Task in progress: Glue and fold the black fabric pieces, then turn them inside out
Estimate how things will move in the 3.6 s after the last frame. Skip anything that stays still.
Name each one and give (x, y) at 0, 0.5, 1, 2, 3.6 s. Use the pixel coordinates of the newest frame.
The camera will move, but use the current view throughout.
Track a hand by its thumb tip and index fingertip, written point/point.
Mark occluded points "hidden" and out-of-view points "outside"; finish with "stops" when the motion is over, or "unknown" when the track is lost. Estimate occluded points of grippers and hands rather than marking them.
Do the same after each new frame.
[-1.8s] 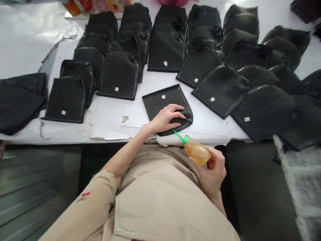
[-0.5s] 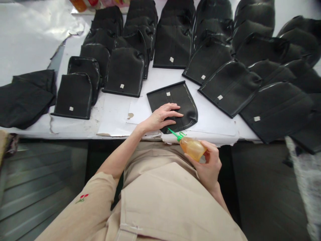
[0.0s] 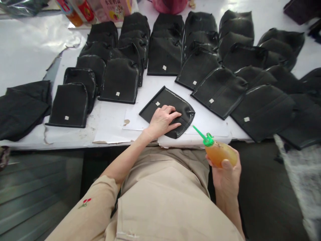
glue bottle with green nozzle: (219, 153) (210, 157) (209, 159) (203, 157) (171, 146)
left hand: (179, 123)/(179, 115) (186, 120)/(182, 114) (182, 127)/(182, 112) (185, 125)/(182, 112) (151, 117)/(149, 114)
right hand: (220, 157)/(224, 148) (202, 162)/(223, 155) (200, 165)/(220, 157) (195, 162)/(214, 155) (168, 152)/(177, 140)

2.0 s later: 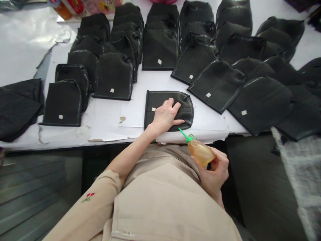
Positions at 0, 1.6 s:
glue bottle with green nozzle: (200, 152) (167, 142)
left hand: (182, 121)/(178, 108) (147, 113)/(146, 111)
right hand: (192, 157)/(211, 150) (165, 148)/(173, 135)

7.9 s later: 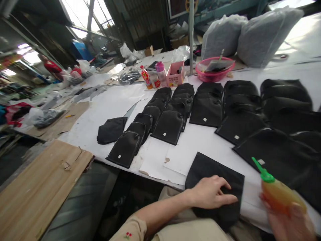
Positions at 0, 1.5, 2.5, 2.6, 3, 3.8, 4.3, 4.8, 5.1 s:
glue bottle with green nozzle: (280, 196) (283, 197) (286, 198) (286, 198) (286, 199) (274, 192) (258, 170) (253, 162) (252, 163)
black fabric piece: (216, 187) (215, 179) (216, 175) (215, 175) (207, 169) (204, 159) stops
left hand: (236, 202)/(229, 190) (216, 139)/(215, 140) (214, 160)/(214, 163) (211, 159)/(213, 161) (215, 146)/(210, 146) (221, 182)/(223, 167) (222, 183)/(223, 168) stops
right hand: (289, 196)/(271, 182) (304, 209)/(286, 193) (308, 210)/(286, 194) (309, 211)/(288, 194) (309, 210)/(288, 194) (281, 195)/(284, 191) (252, 174)/(272, 169) (243, 164)/(262, 156) (241, 164)/(256, 155)

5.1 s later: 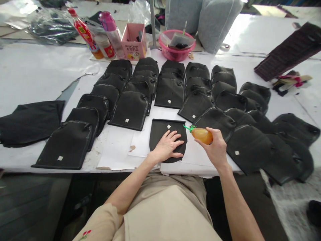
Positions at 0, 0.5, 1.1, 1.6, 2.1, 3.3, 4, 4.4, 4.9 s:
glue bottle with green nozzle: (202, 135) (201, 135) (202, 140) (203, 148) (205, 158) (205, 170) (204, 175) (203, 175) (207, 176)
left hand: (182, 155)/(183, 143) (182, 155)/(182, 142) (182, 155)/(182, 142) (181, 155)/(181, 142) (181, 155)/(181, 142) (179, 157)/(178, 155) stops
right hand: (195, 138)/(205, 129) (194, 138)/(204, 129) (196, 143)/(206, 134) (197, 152)/(208, 142) (199, 161)/(211, 151) (200, 174)/(211, 164) (200, 180)/(210, 170) (199, 182)/(209, 170) (205, 183)/(214, 170)

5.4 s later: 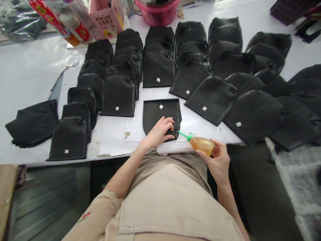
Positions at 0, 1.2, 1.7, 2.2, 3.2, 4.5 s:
glue bottle with green nozzle: (202, 145) (204, 152) (204, 155) (206, 154) (192, 158) (182, 155)
left hand: (174, 136)/(172, 132) (181, 130)/(179, 127) (181, 130)/(179, 127) (179, 131)/(180, 126) (167, 135)/(167, 129) (163, 135)/(166, 129)
right hand: (197, 150)/(209, 140) (198, 157)/(214, 148) (196, 159)/(212, 151) (198, 158)/(214, 150) (187, 164)/(201, 153) (176, 162)/(188, 149)

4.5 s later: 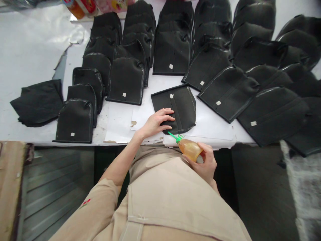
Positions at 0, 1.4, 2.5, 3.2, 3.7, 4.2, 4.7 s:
glue bottle with green nozzle: (190, 149) (235, 151) (216, 160) (213, 159) (214, 159) (212, 158) (200, 157)
black fabric piece: (175, 109) (175, 114) (174, 116) stops
left hand: (172, 128)/(175, 122) (178, 134)/(181, 125) (191, 128)/(188, 128) stops
right hand: (183, 156)/(198, 144) (247, 162)/(238, 146) (207, 164)/(227, 157) (203, 162)/(224, 158) (204, 162)/(225, 158) (201, 161)/(221, 156) (192, 162)/(210, 154)

